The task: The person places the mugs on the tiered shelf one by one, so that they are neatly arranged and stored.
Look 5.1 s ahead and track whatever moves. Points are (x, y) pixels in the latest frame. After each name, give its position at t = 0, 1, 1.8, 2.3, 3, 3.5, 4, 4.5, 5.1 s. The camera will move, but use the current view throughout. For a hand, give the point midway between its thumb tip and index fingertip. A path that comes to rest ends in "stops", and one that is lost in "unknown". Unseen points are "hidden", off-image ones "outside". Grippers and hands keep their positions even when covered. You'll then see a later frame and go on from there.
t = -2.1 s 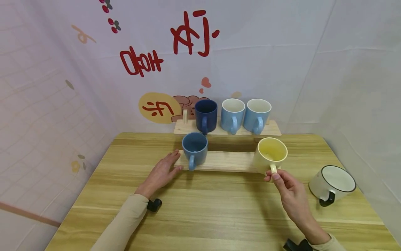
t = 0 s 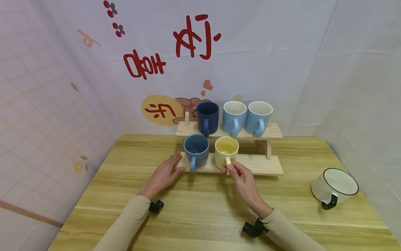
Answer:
right hand: (226, 167) (225, 165) (261, 177) (298, 183) (342, 192) (353, 201) (340, 202) (327, 202) (330, 201)

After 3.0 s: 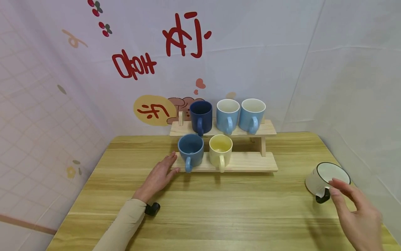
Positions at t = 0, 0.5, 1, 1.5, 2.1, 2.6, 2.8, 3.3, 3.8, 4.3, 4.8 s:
white mug with black rim and handle: (328, 180) (328, 180) (328, 180) (328, 180) (322, 177) (318, 167) (311, 164) (295, 159) (279, 157) (266, 156) (257, 155)
right hand: (335, 186) (346, 194) (334, 195) (321, 196) (323, 195) (320, 188) (315, 186) (300, 183) (286, 179) (273, 177) (263, 174)

